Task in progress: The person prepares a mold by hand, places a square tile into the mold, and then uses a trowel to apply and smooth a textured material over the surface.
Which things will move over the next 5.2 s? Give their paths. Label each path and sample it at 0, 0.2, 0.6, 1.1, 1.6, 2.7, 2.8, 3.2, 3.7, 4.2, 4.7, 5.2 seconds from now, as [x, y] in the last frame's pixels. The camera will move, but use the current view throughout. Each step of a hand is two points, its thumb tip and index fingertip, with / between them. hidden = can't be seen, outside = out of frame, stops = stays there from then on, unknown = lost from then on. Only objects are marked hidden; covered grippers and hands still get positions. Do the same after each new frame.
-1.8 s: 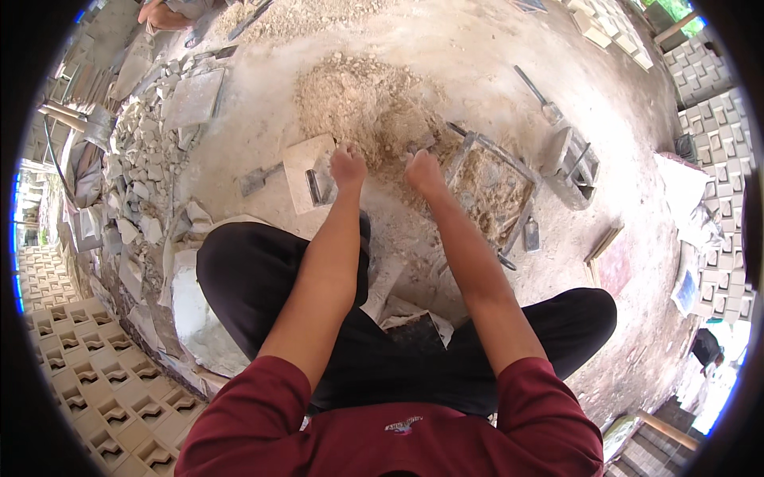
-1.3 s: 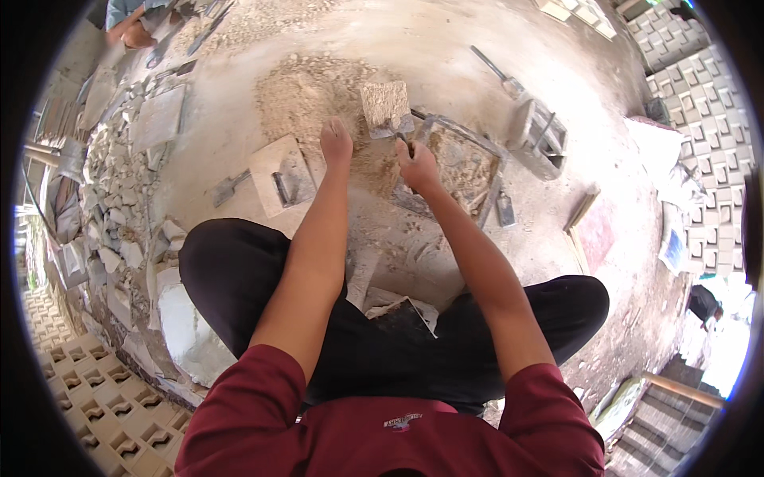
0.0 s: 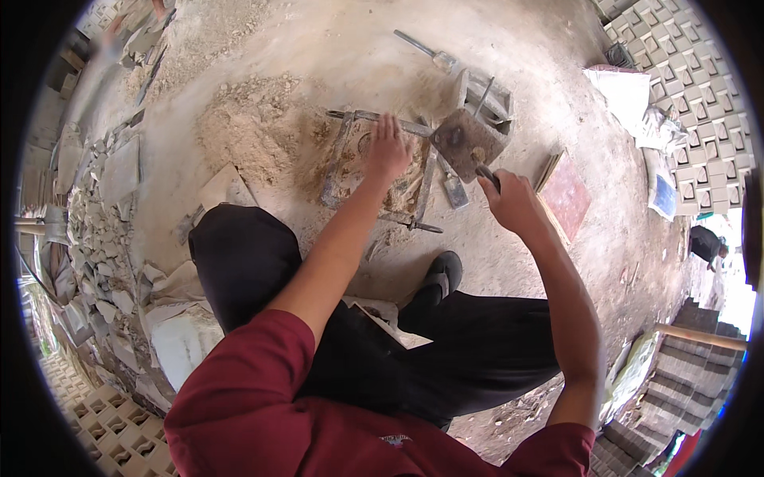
square-bladed metal trowel with dark handle: [470, 150] [473, 135] [477, 120] [441, 125] [461, 111] [482, 126] [478, 125] [470, 116] [366, 95] [311, 168] [294, 162] [297, 117]
left hand: [411, 137]/[393, 113] [433, 154]/[423, 126] [397, 148]/[378, 123] [371, 188]/[358, 160] [403, 207]/[387, 176] [421, 163]/[422, 135] [420, 165]/[422, 137] [416, 209]/[422, 179] [307, 160]/[304, 141] [259, 167]/[256, 166] [249, 167]/[249, 167] [253, 126]/[255, 130]
right hand: [483, 180]/[496, 189] [487, 166]/[500, 176] [490, 150]/[503, 163] [453, 149]/[470, 159] [465, 134]/[485, 154] [490, 148]/[505, 162] [485, 148]/[501, 161] [469, 136]/[486, 146] [383, 113]/[405, 118] [298, 179]/[311, 180] [289, 171]/[304, 169] [308, 136]/[321, 136]

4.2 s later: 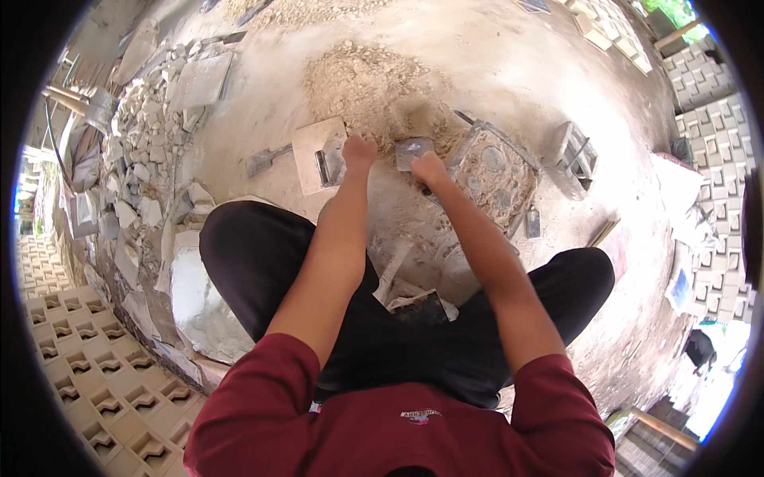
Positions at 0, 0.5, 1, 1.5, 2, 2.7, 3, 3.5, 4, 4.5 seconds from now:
square-bladed metal trowel with dark handle: [415, 156] [399, 145] [429, 107] [515, 182] [520, 183] [591, 161] [598, 168] [592, 171] [574, 163] [524, 140]
left hand: [363, 136]/[357, 135] [356, 132]/[352, 132] [385, 96]/[381, 100] [442, 145]/[434, 142] [471, 172]/[459, 147] [469, 185]/[456, 157] [511, 195]/[504, 166] [529, 188]/[525, 161] [493, 169]/[491, 141] [461, 176]/[455, 146]
right hand: [399, 162]/[410, 167] [393, 151]/[405, 155] [435, 128]/[441, 132] [515, 203]/[519, 199] [522, 218]/[527, 211] [588, 191]/[593, 187] [594, 200]/[598, 196] [593, 203]/[594, 202] [574, 194]/[576, 191] [526, 164]/[534, 164]

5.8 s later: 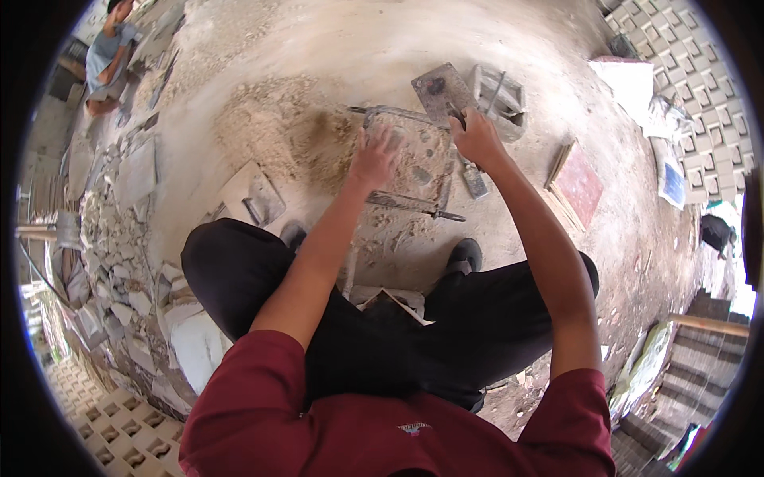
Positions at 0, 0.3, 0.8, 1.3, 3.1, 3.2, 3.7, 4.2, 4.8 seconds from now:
square-bladed metal trowel with dark handle: [445, 100] [350, 123] [319, 150] [312, 136] [515, 134] [517, 117] [533, 88] [520, 73] [491, 91]
left hand: [403, 160]/[407, 138] [307, 139]/[307, 134] [266, 160]/[272, 168] [263, 154]/[269, 162] [453, 148]/[449, 123] [447, 154]/[446, 130] [454, 155]/[450, 126] [418, 186]/[420, 158] [435, 136]/[424, 109]
right hand: [451, 117]/[463, 117] [358, 130]/[370, 138] [308, 156]/[322, 155] [314, 153]/[324, 149] [533, 143]/[531, 158] [541, 127]/[537, 143] [559, 104]/[549, 120] [544, 92]/[537, 111] [517, 109]/[512, 121]

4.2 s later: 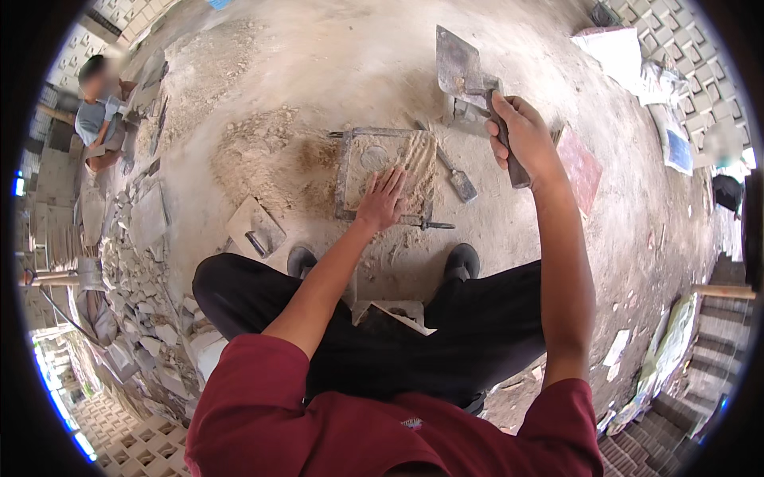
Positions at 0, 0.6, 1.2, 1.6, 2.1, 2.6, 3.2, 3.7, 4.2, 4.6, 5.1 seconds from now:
square-bladed metal trowel with dark handle: [469, 79] [448, 101] [425, 105] [390, 120] [428, 138] [459, 154] [442, 147] [428, 140] [344, 146] [317, 175] [310, 166]
left hand: [405, 200]/[403, 172] [415, 148]/[401, 124] [415, 166]/[410, 141] [371, 178]/[351, 156] [419, 189]/[408, 161] [416, 171]/[406, 145] [405, 211]/[406, 184] [352, 184]/[340, 163] [290, 174]/[292, 172] [279, 183]/[277, 183] [276, 192]/[275, 191]
right hand: [498, 93]/[495, 114] [475, 116]/[476, 127] [449, 119]/[454, 129] [403, 126]/[416, 129] [440, 152]/[454, 154] [468, 167]/[479, 174] [448, 159]/[462, 166] [433, 157]/[450, 158] [353, 162]/[362, 166] [318, 185]/[329, 187] [306, 175]/[315, 173]

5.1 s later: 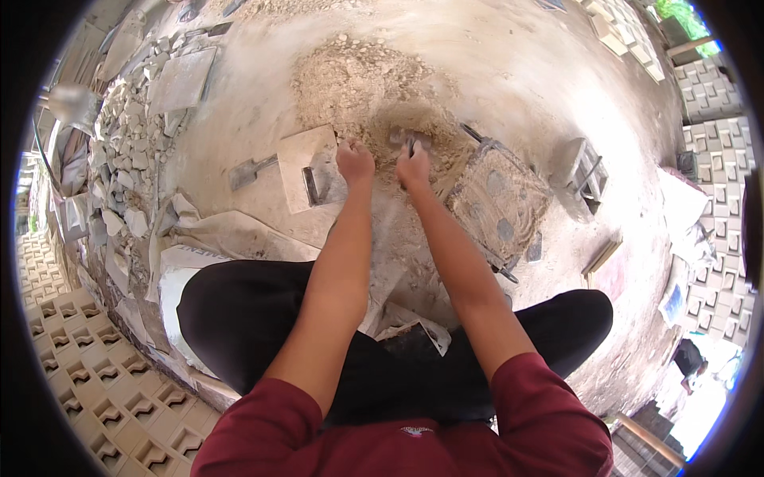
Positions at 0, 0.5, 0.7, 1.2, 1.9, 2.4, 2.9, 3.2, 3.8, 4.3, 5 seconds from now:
square-bladed metal trowel with dark handle: [409, 138] [412, 124] [446, 131] [523, 225] [608, 246] [601, 230] [597, 232] [598, 225] [604, 241] [597, 233] [586, 231]
left hand: [356, 142]/[351, 139] [353, 127]/[351, 127] [380, 117]/[374, 117] [472, 183]/[453, 158] [510, 183]/[498, 151] [529, 212]/[535, 184] [502, 236]/[515, 214] [490, 237]/[503, 211] [498, 210]/[508, 185] [512, 241]/[524, 214] [489, 172]/[481, 139]
right hand: [401, 146]/[409, 147] [418, 151]/[429, 141] [456, 168]/[456, 160] [517, 249]/[523, 230] [598, 286]/[602, 273] [596, 268]/[599, 255] [595, 265]/[597, 253] [595, 259]/[595, 248] [598, 271]/[602, 257] [595, 268]/[596, 255] [588, 265]/[589, 252]

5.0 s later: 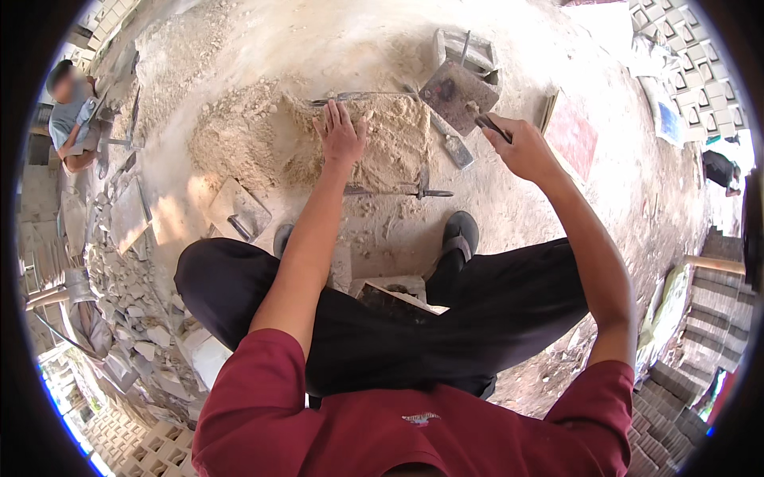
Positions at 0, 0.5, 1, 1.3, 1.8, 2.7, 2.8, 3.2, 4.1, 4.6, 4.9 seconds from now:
square-bladed metal trowel with dark handle: [463, 103] [460, 104] [455, 104] [458, 101] [470, 103] [468, 97] [470, 100] [464, 106] [446, 108] [442, 113] [439, 111]
left hand: [364, 119]/[340, 100] [368, 115]/[362, 107] [358, 105]/[339, 94] [411, 118]/[392, 93] [435, 137]/[432, 110] [374, 149]/[347, 127] [373, 144]/[344, 123] [411, 120]/[390, 94] [379, 141]/[355, 116] [364, 161]/[348, 139] [359, 165]/[347, 144]
right hand: [487, 132]/[487, 120] [482, 132]/[483, 119] [479, 132]/[479, 120] [484, 130]/[484, 119] [495, 131]/[493, 122] [492, 121]/[489, 115] [494, 122]/[496, 121] [489, 129]/[487, 125] [466, 129]/[467, 128] stops

